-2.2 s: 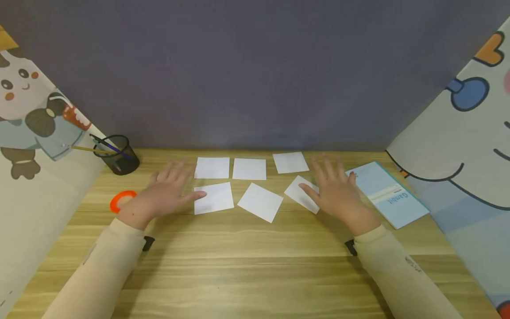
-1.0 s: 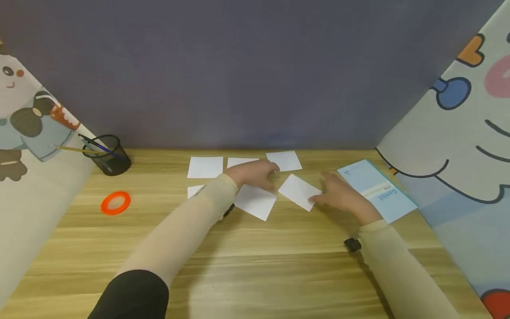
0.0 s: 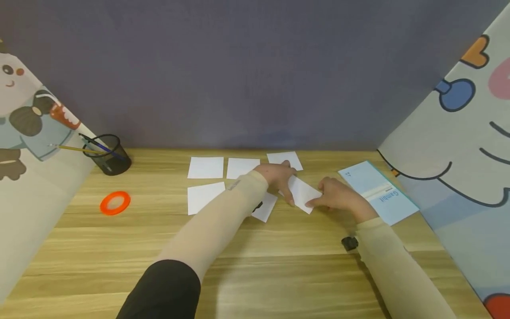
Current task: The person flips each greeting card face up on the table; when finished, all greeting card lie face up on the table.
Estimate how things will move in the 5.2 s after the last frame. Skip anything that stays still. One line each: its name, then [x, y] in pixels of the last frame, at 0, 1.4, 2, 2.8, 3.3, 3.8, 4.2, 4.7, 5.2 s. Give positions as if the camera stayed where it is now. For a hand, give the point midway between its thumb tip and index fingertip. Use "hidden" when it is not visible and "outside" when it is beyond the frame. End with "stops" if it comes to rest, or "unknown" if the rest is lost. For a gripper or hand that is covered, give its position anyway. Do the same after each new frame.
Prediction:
white greeting card with red blossom print: [303, 194] [301, 195] [300, 194] [301, 193] [302, 193] [301, 192] [301, 190] [301, 184] [303, 180]
left hand: [298, 190] [297, 190] [293, 186] [294, 179] [294, 180] [293, 179] [292, 176] [292, 172] [293, 168]
right hand: [316, 198] [316, 202] [316, 201] [320, 196] [321, 195] [320, 192] [320, 187] [321, 183] [323, 177]

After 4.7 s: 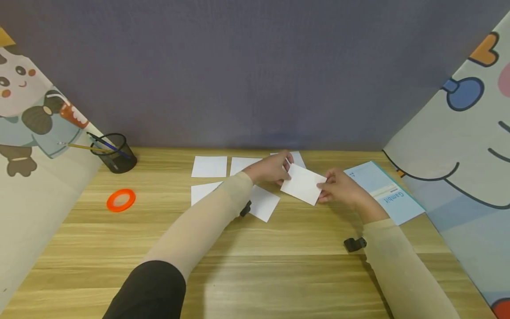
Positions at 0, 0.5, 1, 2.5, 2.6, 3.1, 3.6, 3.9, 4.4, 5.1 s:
white greeting card with red blossom print: [304, 183] [305, 180] [305, 177] [313, 165] [314, 166] [314, 168] [312, 172] [311, 174] stops
right hand: [324, 183] [326, 177] [327, 172] [329, 168] [330, 166] [331, 167] [329, 172] stops

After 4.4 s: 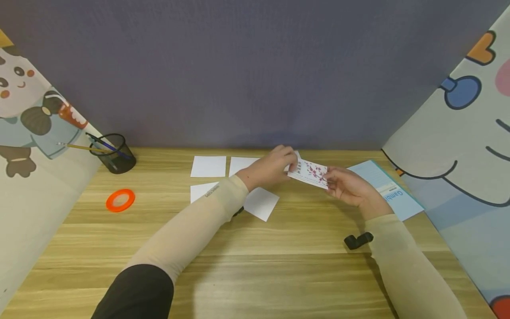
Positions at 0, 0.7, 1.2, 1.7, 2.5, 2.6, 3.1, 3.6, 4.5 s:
white greeting card with red blossom print: [308, 173] [306, 171] [305, 174] [301, 180] [304, 189] stops
left hand: [293, 176] [300, 165] [293, 159] [290, 169] [295, 181] [295, 181] [295, 181] [293, 173] [283, 160]
right hand: [327, 175] [328, 173] [326, 174] [321, 176] [320, 181] [321, 182] [320, 184] [319, 183] [310, 162]

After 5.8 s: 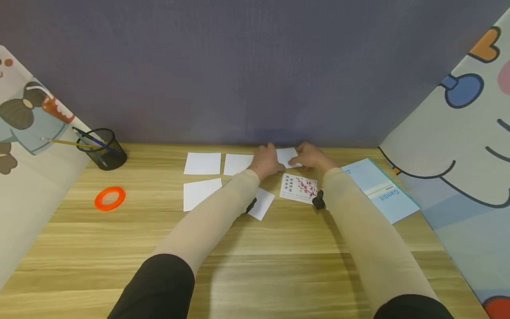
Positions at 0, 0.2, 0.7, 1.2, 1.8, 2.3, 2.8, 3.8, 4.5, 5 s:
left hand: [280, 158] [280, 158] [277, 156] [277, 156] [275, 156] [273, 156] [272, 158] [269, 151] [274, 146] [277, 146]
right hand: [296, 159] [295, 159] [298, 161] [299, 163] [299, 163] [299, 162] [300, 160] [301, 155] [302, 153] [302, 151]

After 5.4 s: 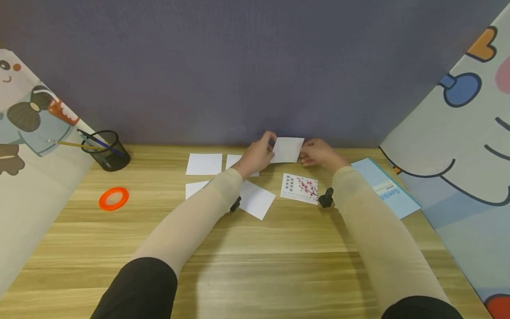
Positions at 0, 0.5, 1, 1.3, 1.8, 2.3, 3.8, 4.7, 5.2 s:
white greeting card with red blossom print: [287, 150] [288, 147] [290, 143] [293, 144] [298, 148] [296, 151] [293, 150] stops
left hand: [278, 145] [279, 143] [281, 142] [283, 143] [284, 148] [283, 153] [280, 147] [272, 134] [276, 146]

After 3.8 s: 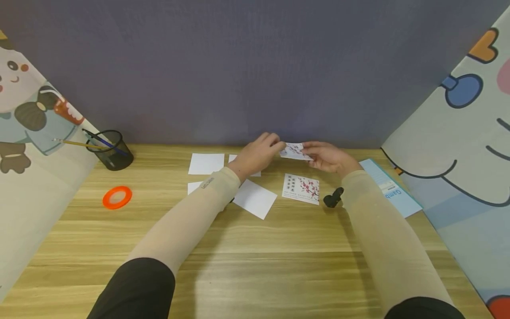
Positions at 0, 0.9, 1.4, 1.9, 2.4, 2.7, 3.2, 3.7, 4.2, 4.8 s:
white greeting card with red blossom print: [295, 151] [293, 150] [292, 150] [289, 153] [287, 158] stops
left hand: [282, 147] [274, 134] [278, 146] [276, 151] [277, 154] [278, 156] [278, 154] [280, 155] [279, 156] [268, 164]
right hand: [305, 148] [308, 146] [308, 146] [303, 149] [299, 151] [298, 154] [298, 155] [299, 155] [299, 154] [289, 156]

